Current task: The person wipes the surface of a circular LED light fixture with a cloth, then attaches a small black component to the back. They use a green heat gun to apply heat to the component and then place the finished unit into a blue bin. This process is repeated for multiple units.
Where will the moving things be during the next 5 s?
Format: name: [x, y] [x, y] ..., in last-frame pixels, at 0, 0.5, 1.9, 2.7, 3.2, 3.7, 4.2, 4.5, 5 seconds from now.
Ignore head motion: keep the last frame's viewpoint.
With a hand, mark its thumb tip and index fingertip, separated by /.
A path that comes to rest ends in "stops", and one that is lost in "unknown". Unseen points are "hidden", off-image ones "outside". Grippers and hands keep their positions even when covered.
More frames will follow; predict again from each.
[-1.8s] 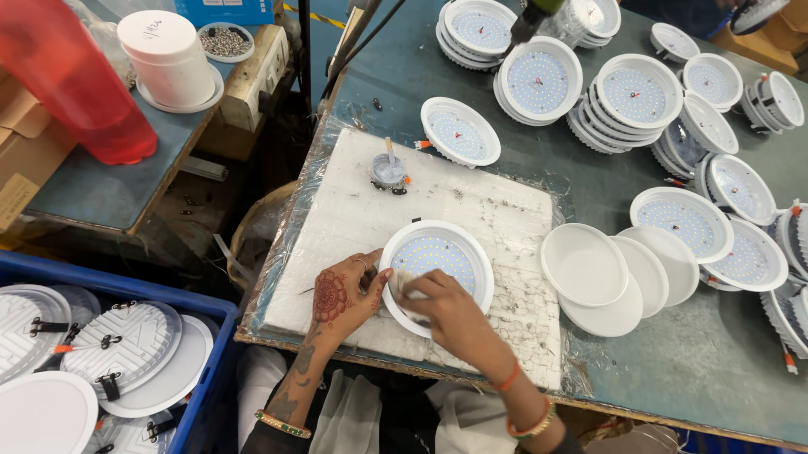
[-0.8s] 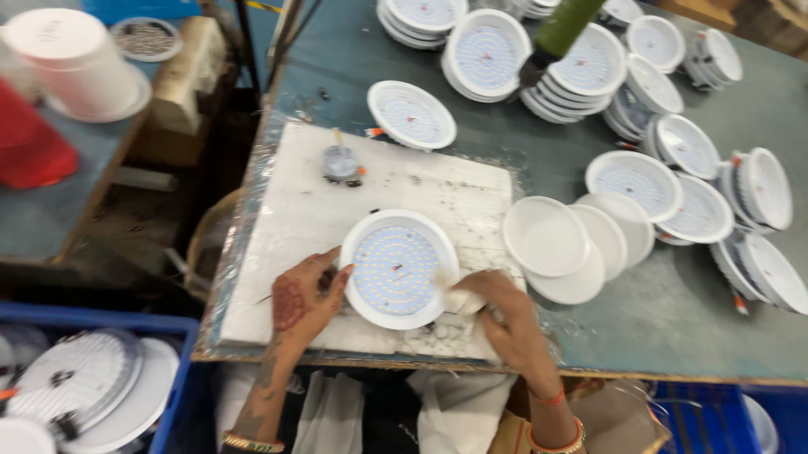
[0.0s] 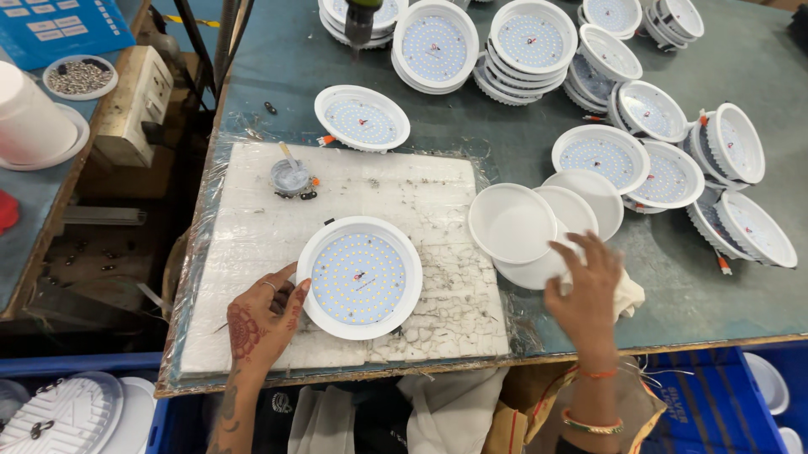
round white LED light fixture: [360, 277] [360, 281] [327, 295] [327, 295] [327, 295] [327, 295] [327, 295] [340, 298] [339, 281]
white diffuser disc: [511, 223] [530, 220] [361, 268] [353, 292] [386, 303] [376, 287] [360, 274] stops
left hand: [310, 283]/[300, 262] [332, 264]/[311, 258] [330, 287]/[306, 244] [353, 306]/[315, 269] [347, 314]/[336, 279] [364, 318]/[320, 271] [355, 322]/[307, 245] [353, 338]/[324, 260] [359, 346]/[335, 267]
right hand: [554, 280]/[552, 246] [527, 250]/[533, 242] [421, 283]/[418, 243] [432, 274]/[407, 253] [465, 283]/[418, 250] [448, 273]/[427, 247] [409, 302]/[409, 243] [408, 321]/[409, 253] [407, 324]/[409, 260]

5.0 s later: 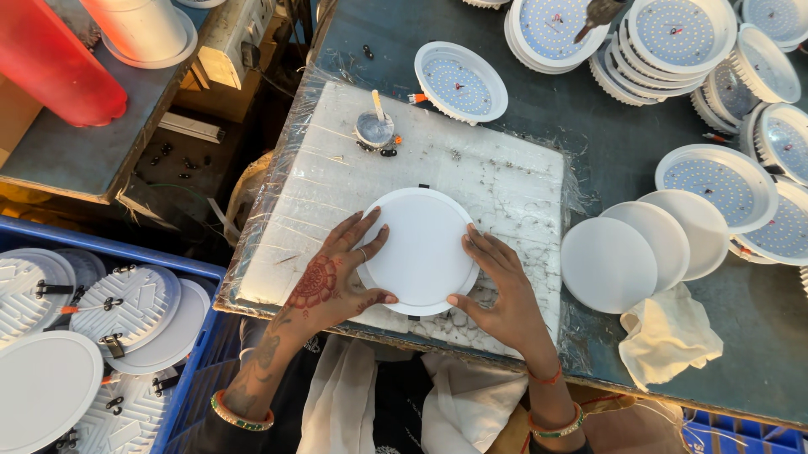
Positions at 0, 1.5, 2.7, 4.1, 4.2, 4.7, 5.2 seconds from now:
round white LED light fixture: [418, 252] [406, 291] [446, 340] [421, 285] stops
left hand: [395, 311]/[390, 228] [399, 221]/[363, 186] [428, 317]/[432, 266] [403, 336]/[449, 304] stops
right hand: [446, 303]/[464, 242] [448, 268]/[467, 225] [460, 317]/[481, 271] [455, 300]/[448, 314] stops

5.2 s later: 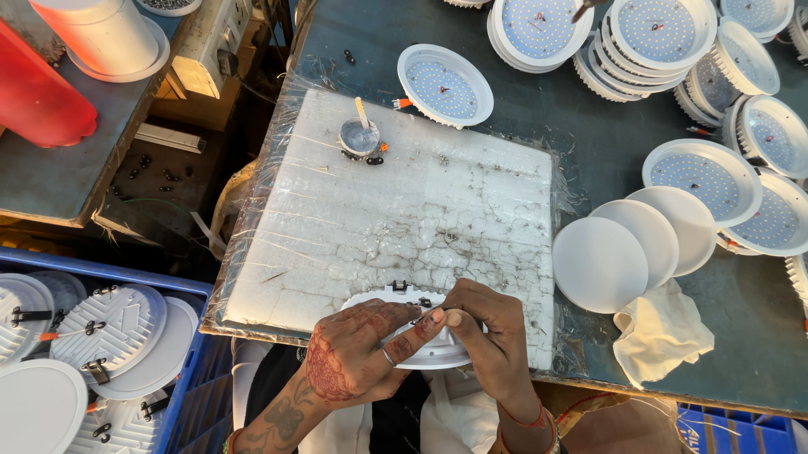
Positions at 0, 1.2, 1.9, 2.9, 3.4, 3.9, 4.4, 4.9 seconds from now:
round white LED light fixture: [410, 329] [421, 319] [423, 295] stops
green hanging electric screwdriver: [586, 6] [586, 6] [586, 6] outside outside outside outside outside
left hand: [399, 351]/[440, 315] [405, 336]/[419, 300] [413, 315]/[418, 275] [423, 312]/[428, 273] [427, 314]/[433, 276] [425, 314]/[430, 278] [413, 315]/[427, 280] [410, 315]/[425, 280]
right hand: [451, 311]/[442, 322] [502, 221]/[497, 210] [536, 115]/[538, 102] [445, 91]/[439, 69] [433, 135]/[424, 106] [486, 132]/[480, 111] [527, 152]/[524, 121] [529, 155]/[525, 125]

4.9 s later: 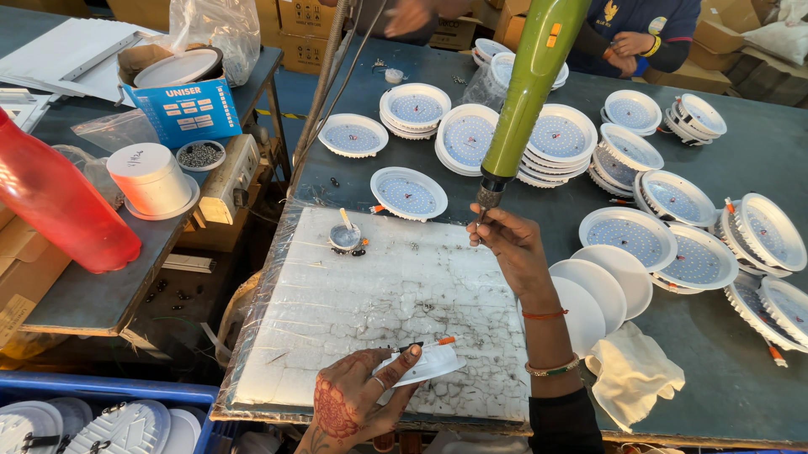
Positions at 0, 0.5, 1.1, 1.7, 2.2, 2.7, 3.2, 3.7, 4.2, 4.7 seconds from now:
round white LED light fixture: [417, 364] [418, 361] [420, 353] [427, 371] [423, 372] [425, 370] [429, 369] [432, 366] [425, 352] [363, 339]
green hanging electric screwdriver: [532, 95] [518, 74] [492, 67] [576, 263] [568, 275] [563, 289] [556, 282] [563, 296] [540, 281] [511, 123]
left hand: [406, 388]/[414, 348] [414, 386]/[417, 344] [426, 374]/[425, 332] [421, 390]/[433, 356] [427, 388]/[435, 352] [431, 387]/[445, 350] [440, 386]/[453, 346] [436, 385]/[453, 345] [437, 374]/[439, 322] [348, 341]/[279, 300]
right hand: [482, 231]/[475, 210] [479, 202]/[471, 188] [522, 28]/[482, 35] [741, 253]/[562, 257] [715, 291]/[555, 285] [726, 291]/[575, 291] [729, 282]/[571, 288] [727, 300]/[577, 298] [705, 305]/[548, 287] [476, 298]/[497, 261]

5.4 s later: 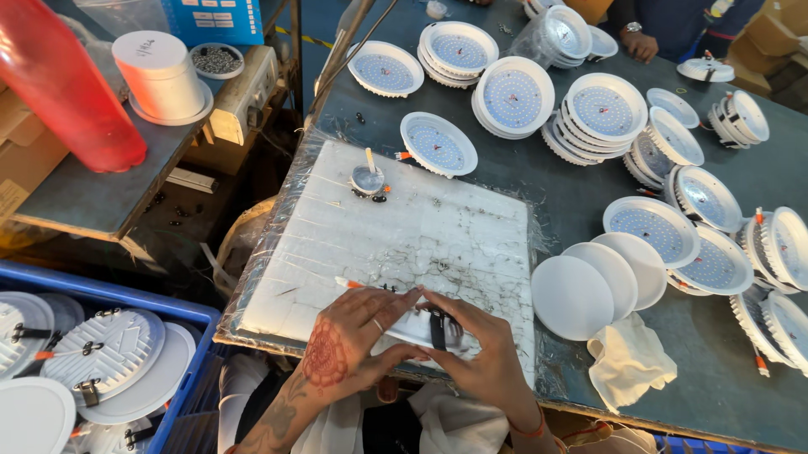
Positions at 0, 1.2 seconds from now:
right hand: [422, 351]/[425, 291] [445, 333]/[434, 312]

